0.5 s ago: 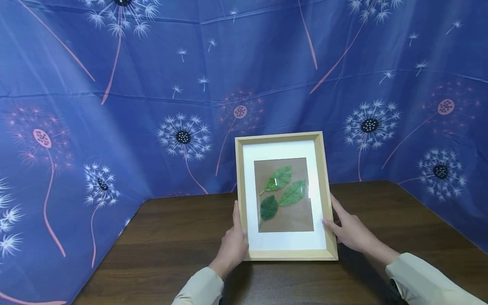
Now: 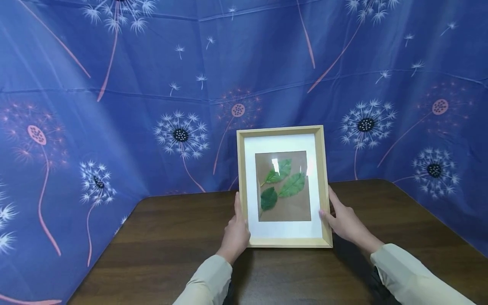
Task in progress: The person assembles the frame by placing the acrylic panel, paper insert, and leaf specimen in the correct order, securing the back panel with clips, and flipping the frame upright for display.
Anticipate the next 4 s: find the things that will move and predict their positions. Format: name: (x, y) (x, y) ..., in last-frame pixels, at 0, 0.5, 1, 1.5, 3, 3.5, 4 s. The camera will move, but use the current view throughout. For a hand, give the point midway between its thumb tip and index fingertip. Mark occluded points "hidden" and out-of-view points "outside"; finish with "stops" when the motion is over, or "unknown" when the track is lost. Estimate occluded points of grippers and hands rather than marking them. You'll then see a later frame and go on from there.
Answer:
right hand: (330, 198) (326, 192) (324, 193) (324, 190) (322, 201) (322, 204) unknown

